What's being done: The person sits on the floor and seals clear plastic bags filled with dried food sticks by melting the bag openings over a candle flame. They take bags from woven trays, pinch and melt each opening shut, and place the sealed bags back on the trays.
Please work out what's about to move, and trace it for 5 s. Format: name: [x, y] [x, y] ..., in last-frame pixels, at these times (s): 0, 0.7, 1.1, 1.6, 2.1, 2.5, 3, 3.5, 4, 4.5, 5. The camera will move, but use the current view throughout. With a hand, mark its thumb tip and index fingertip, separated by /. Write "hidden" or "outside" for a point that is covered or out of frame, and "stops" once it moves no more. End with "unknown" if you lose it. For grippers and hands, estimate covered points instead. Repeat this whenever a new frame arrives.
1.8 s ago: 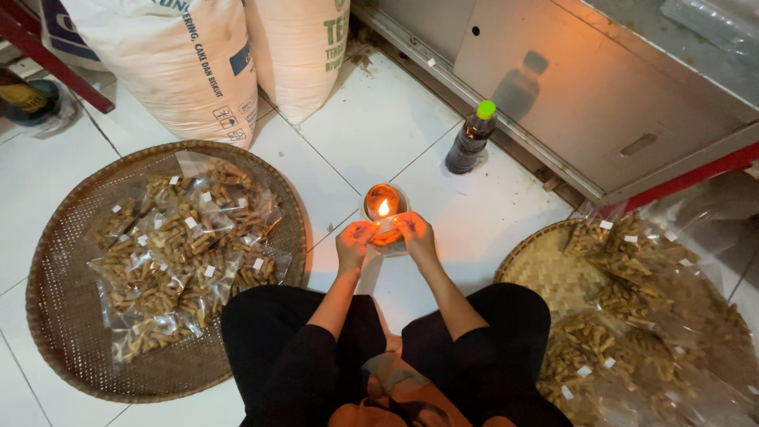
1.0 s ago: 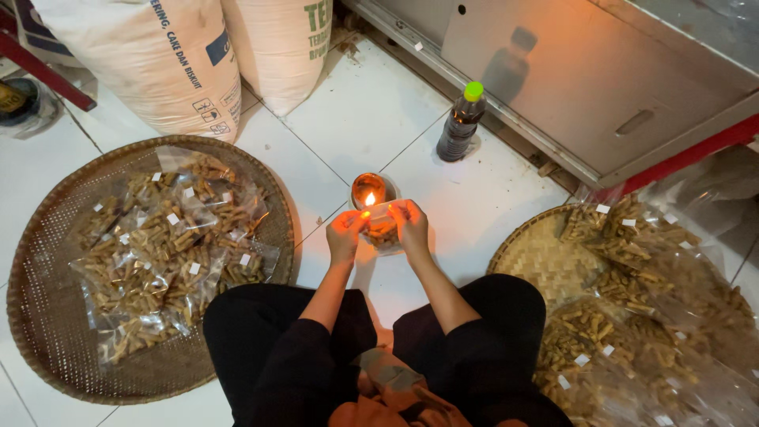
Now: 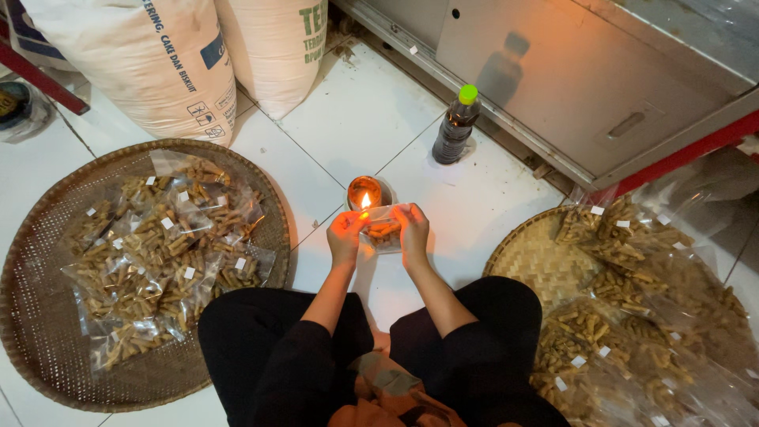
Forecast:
clear plastic bag of dried sticks: [381, 229] [384, 229] [386, 230] [388, 233] [388, 233] [391, 233] [385, 267] [192, 245] [103, 223] stops
left hand: [364, 210]/[363, 209] [366, 209]/[366, 207] [364, 208]/[364, 206] [365, 210]/[366, 208] [366, 211]/[367, 207] [370, 216]/[372, 216] [374, 258]/[370, 253] [145, 220]/[141, 219] [325, 243]/[328, 241] [369, 282]/[365, 278] [384, 287]/[383, 279]
right hand: [398, 205]/[396, 212] [404, 209]/[403, 214] [408, 207]/[407, 209] [414, 207]/[412, 210] [416, 206]/[412, 210] [419, 204]/[417, 201] [373, 250]/[379, 244] [411, 249]/[414, 244] [573, 344]/[605, 334] [610, 360]/[624, 350] [663, 342]/[659, 325]

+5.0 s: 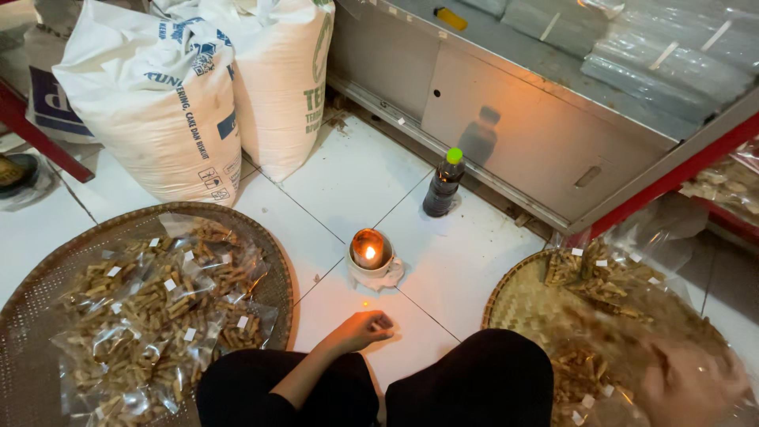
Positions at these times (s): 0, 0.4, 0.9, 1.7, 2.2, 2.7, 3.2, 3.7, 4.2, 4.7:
clear plastic bag of dried sticks: [634, 350] [430, 321] [401, 281] [404, 289] [387, 290] [387, 303] [391, 308] [388, 307] [379, 295] [375, 285]
left hand: [395, 333]/[392, 325] [422, 357]/[429, 302] [411, 305]/[401, 272] [415, 276]/[410, 266] [372, 268]/[375, 266] [351, 273]/[363, 275] [363, 276]/[358, 263] [368, 273]/[369, 274] [369, 269]/[368, 270] [363, 267]/[363, 265]
right hand: [661, 361]/[654, 346] [468, 283]/[466, 280] [413, 292]/[412, 258] [416, 268]/[414, 267] [413, 263]/[405, 267] [418, 270]/[407, 271] [410, 276]/[400, 277] [399, 270]/[391, 273] [380, 269]/[381, 268] [382, 265]/[383, 260]

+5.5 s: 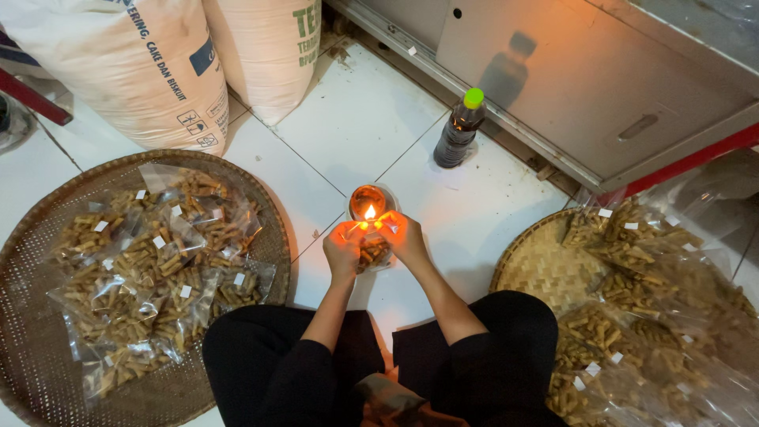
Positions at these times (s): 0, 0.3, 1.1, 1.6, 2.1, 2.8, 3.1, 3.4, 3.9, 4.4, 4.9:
left hand: [361, 227]/[361, 226] [360, 231]/[360, 229] [358, 229]/[359, 231] [354, 232]/[356, 235] [354, 236]/[355, 238] [350, 240]/[350, 241] [348, 242]/[349, 244] [347, 243]/[347, 244] [344, 246]/[344, 246] [362, 252]/[362, 253] [361, 245]/[360, 246]
right hand: [379, 225]/[382, 223] [378, 225]/[387, 224] [378, 225]/[385, 226] [377, 225]/[383, 226] [378, 226]/[378, 225] [378, 226]/[374, 226] [377, 227]/[373, 228] [375, 227]/[373, 228] [375, 229]/[371, 232] [382, 243]/[381, 231] [410, 220]/[412, 218]

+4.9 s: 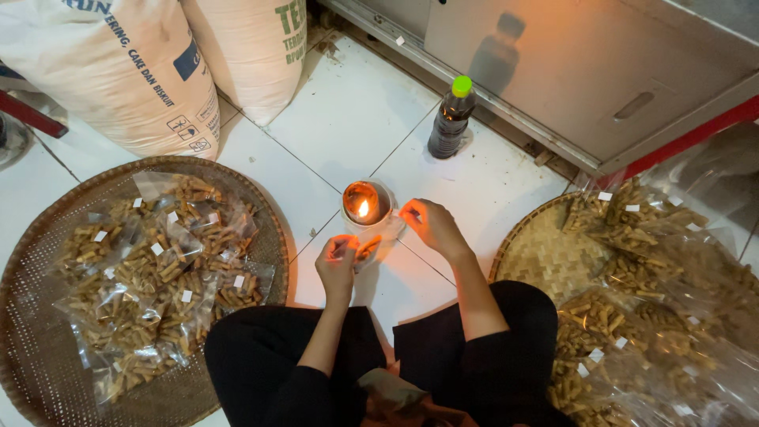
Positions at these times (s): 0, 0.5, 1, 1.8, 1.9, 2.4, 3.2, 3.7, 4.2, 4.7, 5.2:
clear plastic bag of dried sticks: [372, 243] [378, 236] [379, 234] [381, 232] [381, 231] [384, 232] [387, 232] [389, 232] [391, 232] [384, 259] [307, 270]
left hand: [354, 242]/[353, 243] [362, 226]/[361, 229] [361, 228]/[361, 224] [364, 224]/[364, 221] [363, 224]/[365, 221] [365, 223]/[366, 220] [365, 223]/[366, 223] [364, 224]/[367, 224] [366, 224]/[368, 224] [377, 252]/[375, 249] [271, 253]/[272, 255]
right hand: [401, 215]/[403, 213] [386, 216]/[388, 220] [388, 211]/[389, 213] [397, 206]/[394, 211] [398, 206]/[394, 211] [405, 204]/[401, 210] [412, 206]/[406, 212] [415, 205]/[409, 212] [418, 204]/[412, 211] [379, 237]/[379, 226] [472, 251]/[472, 250]

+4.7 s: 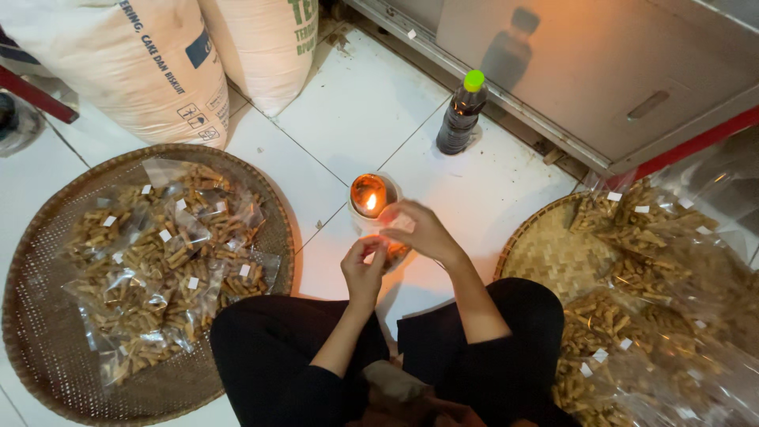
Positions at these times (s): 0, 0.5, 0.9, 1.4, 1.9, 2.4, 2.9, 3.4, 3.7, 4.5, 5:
clear plastic bag of dried sticks: [391, 251] [312, 256] [99, 221] stops
clear plastic bag of dried sticks: hidden hidden hidden [662, 316] [455, 264] [397, 249] [385, 236] [386, 241] [393, 257] [378, 251] [380, 258]
left hand: [384, 245]/[382, 241] [279, 241]/[280, 243] [150, 224]/[124, 229] [392, 262]/[393, 252] [427, 306]/[423, 234] [406, 278]/[393, 243] [393, 265]/[382, 239] [389, 255]/[382, 241] [373, 232]/[378, 225] [349, 225]/[364, 223] [341, 230]/[352, 235]
right hand: [386, 229]/[387, 218] [480, 246]/[479, 245] [654, 336]/[663, 337] [690, 317]/[695, 317] [514, 264]/[500, 256] [417, 281]/[422, 191] [401, 265]/[400, 230] [396, 255]/[397, 224] [396, 247]/[399, 233] [405, 219]/[394, 228] [409, 227]/[397, 229]

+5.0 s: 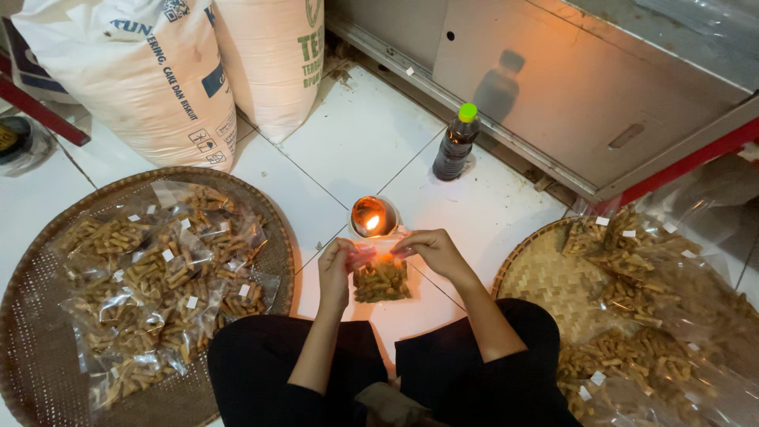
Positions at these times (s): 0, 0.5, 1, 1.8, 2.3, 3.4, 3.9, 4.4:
clear plastic bag of dried sticks: [381, 275] [383, 269] [380, 263] [377, 257] [376, 252] stops
left hand: [343, 247]/[354, 253] [375, 247]/[357, 251] [370, 248]/[355, 247] [371, 244]/[370, 242] [366, 240]/[367, 240] [360, 237]/[362, 236] stops
right hand: [409, 245]/[397, 247] [406, 243]/[394, 246] [387, 244]/[391, 234] [381, 240]/[382, 239] [382, 236]/[386, 236] [379, 233]/[381, 234] [378, 232]/[374, 233] [379, 233]/[373, 232]

